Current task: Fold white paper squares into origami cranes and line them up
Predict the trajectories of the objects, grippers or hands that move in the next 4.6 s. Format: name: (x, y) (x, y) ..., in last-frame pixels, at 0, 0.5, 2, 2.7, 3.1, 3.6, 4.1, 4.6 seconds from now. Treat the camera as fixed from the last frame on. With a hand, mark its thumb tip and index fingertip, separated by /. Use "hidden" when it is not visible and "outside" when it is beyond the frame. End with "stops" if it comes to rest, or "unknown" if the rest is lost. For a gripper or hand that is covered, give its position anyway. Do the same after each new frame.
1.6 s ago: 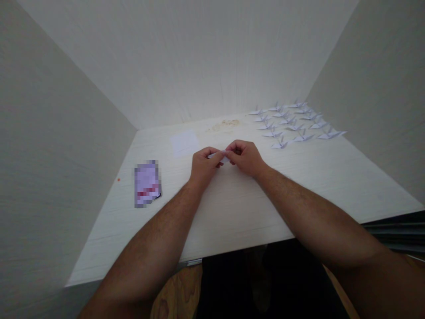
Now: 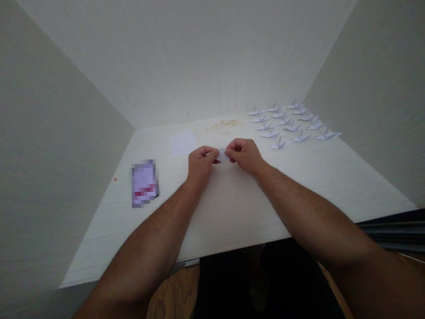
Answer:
left hand: (220, 150)/(217, 153) (215, 148)/(212, 144) (224, 155)/(220, 157) (221, 150)/(219, 152) (224, 153)/(222, 156) stops
right hand: (226, 151)/(227, 153) (228, 147)/(228, 144) (222, 156)/(227, 160) (222, 152)/(230, 157) (225, 151)/(226, 153) stops

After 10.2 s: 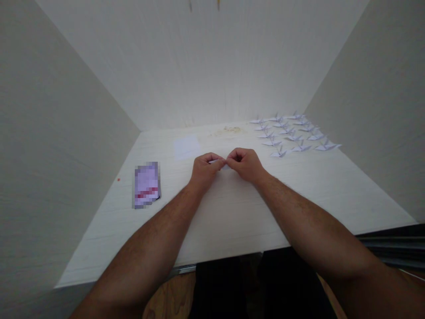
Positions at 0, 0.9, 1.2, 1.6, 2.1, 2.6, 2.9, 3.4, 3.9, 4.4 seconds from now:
partly folded white origami paper: (221, 163) (225, 158) (226, 156) (225, 155) (222, 156) stops
left hand: (225, 160)/(223, 163) (222, 156)/(220, 158) (222, 157)/(218, 155) (226, 159)/(223, 160) (223, 157)/(219, 160) (224, 156)/(223, 159) stops
right hand: (227, 160)/(228, 163) (226, 158)/(228, 156) (226, 160)/(230, 161) (226, 157)/(230, 158) (225, 159)/(228, 162) (227, 156)/(226, 152) stops

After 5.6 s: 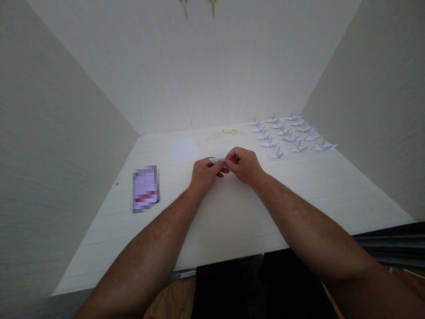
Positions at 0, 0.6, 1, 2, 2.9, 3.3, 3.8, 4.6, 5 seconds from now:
left hand: (226, 161)/(227, 165) (223, 159)/(223, 164) (221, 158)/(219, 164) (222, 160)/(218, 166) (221, 163)/(220, 165) (221, 164)/(219, 168) (220, 163)/(218, 166) (220, 159)/(218, 161) (218, 155)/(218, 160)

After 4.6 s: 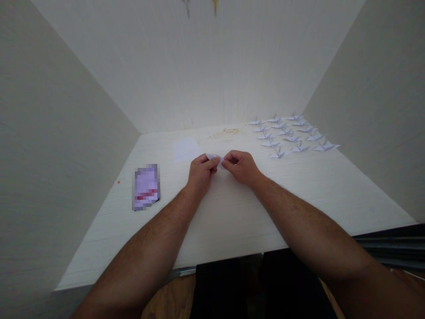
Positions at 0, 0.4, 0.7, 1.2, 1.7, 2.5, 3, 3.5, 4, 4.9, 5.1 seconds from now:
right hand: (223, 162)/(225, 165) (224, 161)/(227, 165) (222, 163)/(226, 166) (224, 161)/(228, 164) (224, 164)/(228, 167) (222, 164)/(226, 166) (223, 165)/(227, 166) (225, 163)/(227, 164) (228, 158)/(224, 154) (226, 159)/(227, 161) (226, 160)/(227, 162)

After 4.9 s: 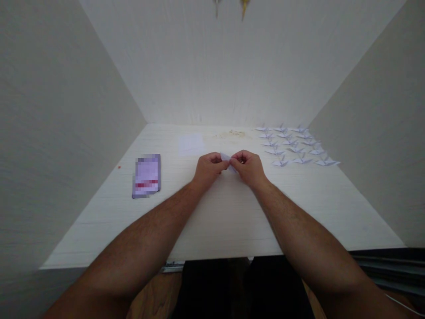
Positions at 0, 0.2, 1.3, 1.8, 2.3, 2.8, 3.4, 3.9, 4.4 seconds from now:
right hand: (230, 160)/(232, 162) (231, 160)/(231, 163) (229, 163)/(223, 162) (229, 159)/(230, 161) stops

